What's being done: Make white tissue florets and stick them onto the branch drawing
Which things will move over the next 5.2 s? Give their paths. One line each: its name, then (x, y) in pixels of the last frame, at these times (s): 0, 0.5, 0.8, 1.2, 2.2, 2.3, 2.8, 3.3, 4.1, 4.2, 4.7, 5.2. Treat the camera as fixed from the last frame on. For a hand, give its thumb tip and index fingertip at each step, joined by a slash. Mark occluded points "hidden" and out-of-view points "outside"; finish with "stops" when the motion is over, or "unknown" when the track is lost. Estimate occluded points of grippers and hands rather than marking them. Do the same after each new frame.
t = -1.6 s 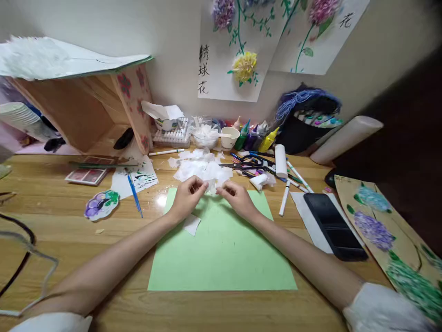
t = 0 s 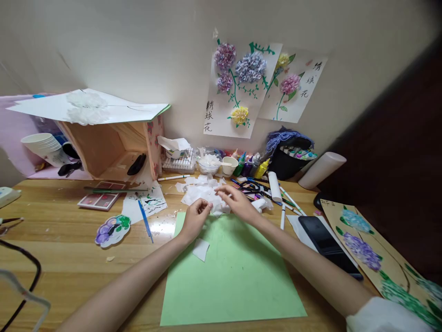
thin white tissue piece: (213, 204) (219, 210) stops
left hand: (212, 204)/(210, 210) (218, 209)/(217, 212) (219, 208)/(216, 214) (216, 207)/(210, 213) (217, 217)/(219, 211) (217, 216)/(219, 211) (217, 214)/(216, 214) (219, 212)/(216, 215) (217, 210)/(215, 213) (217, 210)/(215, 214) stops
right hand: (218, 191)/(214, 190) (221, 209)/(222, 211) (222, 208)/(224, 212) (222, 208)/(222, 213) (222, 210)/(218, 212) (222, 210)/(218, 213) (219, 214)/(218, 216) (220, 214)/(220, 216) (221, 214)/(220, 217) (222, 212)/(221, 218) (221, 211)/(219, 215) (221, 211)/(222, 222)

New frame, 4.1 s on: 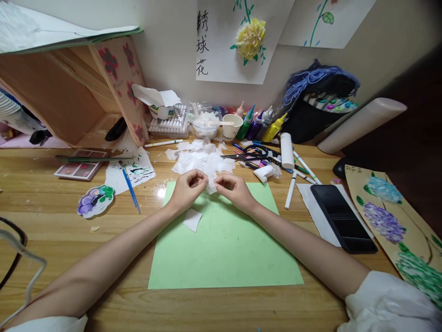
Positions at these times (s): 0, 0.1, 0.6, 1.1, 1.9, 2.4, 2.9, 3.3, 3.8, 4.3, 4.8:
thin white tissue piece: (211, 184) (212, 185) (213, 183) (212, 183) (215, 180) (214, 178) (212, 183) (213, 182) (212, 183) (211, 177) (216, 170)
left hand: (210, 180)/(207, 183) (210, 180)/(207, 184) (211, 184)/(210, 182) (210, 184)/(208, 184) (212, 186)/(213, 178) (212, 184)/(215, 172) (211, 184)/(209, 185) (207, 182)/(207, 183) (215, 186)/(207, 185) (205, 176)/(203, 184) (195, 170)/(193, 178)
right hand: (214, 184)/(214, 188) (215, 182)/(214, 189) (214, 181)/(212, 185) (214, 181)/(215, 192) (214, 183)/(215, 186) (216, 178)/(217, 185) (214, 180)/(215, 187) (216, 178)/(217, 183) (213, 183)/(213, 188) (217, 177)/(219, 184) (225, 171)/(225, 175)

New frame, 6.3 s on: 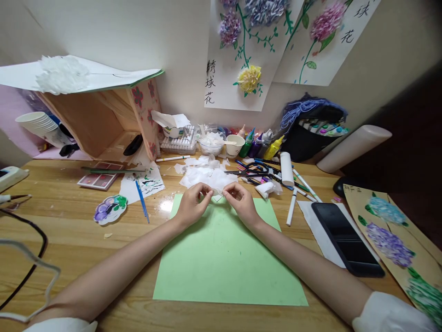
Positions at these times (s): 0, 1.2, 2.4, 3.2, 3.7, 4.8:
small white tissue square: (218, 195) (219, 214) stops
left hand: (212, 193)/(212, 195) (212, 193)/(210, 191) (217, 199)/(216, 201) (199, 183)/(198, 190) (213, 191)/(212, 197) (214, 194)/(212, 196)
right hand: (223, 191)/(225, 193) (220, 193)/(221, 200) (217, 198)/(218, 200) (225, 191)/(228, 195) (218, 198)/(211, 191) (219, 197)/(212, 192)

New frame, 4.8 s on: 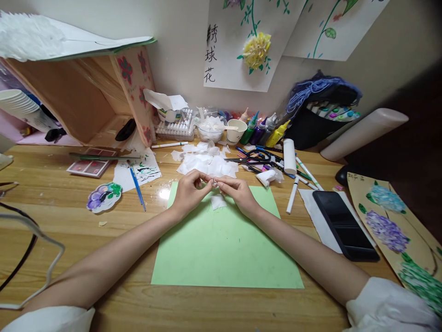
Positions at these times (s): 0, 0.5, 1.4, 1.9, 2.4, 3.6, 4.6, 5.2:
left hand: (213, 181)/(211, 184) (213, 183)/(210, 186) (212, 184)/(211, 186) (212, 183)/(210, 187) (196, 171)/(194, 170) (212, 183)/(209, 184) (214, 184)/(212, 186) (214, 186)/(212, 188)
right hand: (218, 184)/(211, 179) (217, 185)/(211, 182) (218, 183)/(219, 185) (220, 182)/(222, 183) (222, 176)/(218, 173) (218, 180)/(215, 189) stops

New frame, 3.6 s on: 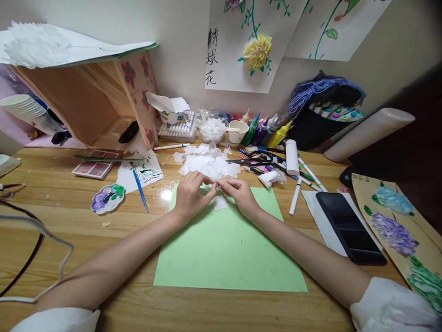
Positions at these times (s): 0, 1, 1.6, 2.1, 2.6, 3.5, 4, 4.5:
left hand: (214, 184)/(210, 185) (216, 186)/(213, 187) (215, 187)/(213, 189) (216, 189)/(214, 189) (213, 188)/(211, 194) (213, 180)/(209, 190) (212, 180)/(207, 190) (205, 174)/(201, 185)
right hand: (219, 182)/(216, 191) (218, 185)/(216, 186) (218, 185)/(217, 188) (219, 185)/(219, 187) (219, 186)/(220, 189) (219, 185)/(223, 192) (226, 182)/(231, 190) (233, 174)/(237, 183)

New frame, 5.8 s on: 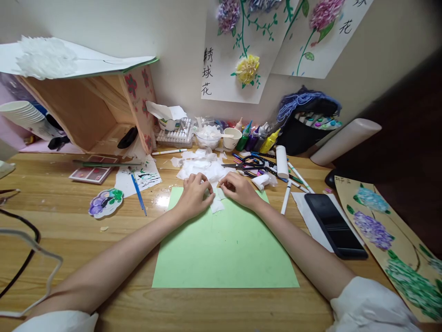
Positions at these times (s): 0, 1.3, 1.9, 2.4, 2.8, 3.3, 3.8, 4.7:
pile of white tissue pieces: (204, 165) (205, 168) (198, 163) stops
small white tissue square: (217, 206) (217, 206) (217, 206) (217, 206) (214, 198) (215, 183) stops
left hand: (214, 195)/(212, 192) (201, 182)/(198, 179) (191, 166)/(192, 158) (181, 162)/(189, 153) (198, 177)/(204, 174) (213, 187)/(213, 187) stops
right hand: (224, 188)/(221, 188) (223, 179)/(223, 174) (207, 164)/(204, 164) (214, 185)/(210, 180) (214, 200)/(215, 201) (216, 185)/(216, 187) (215, 188)/(215, 192) (218, 184)/(214, 189)

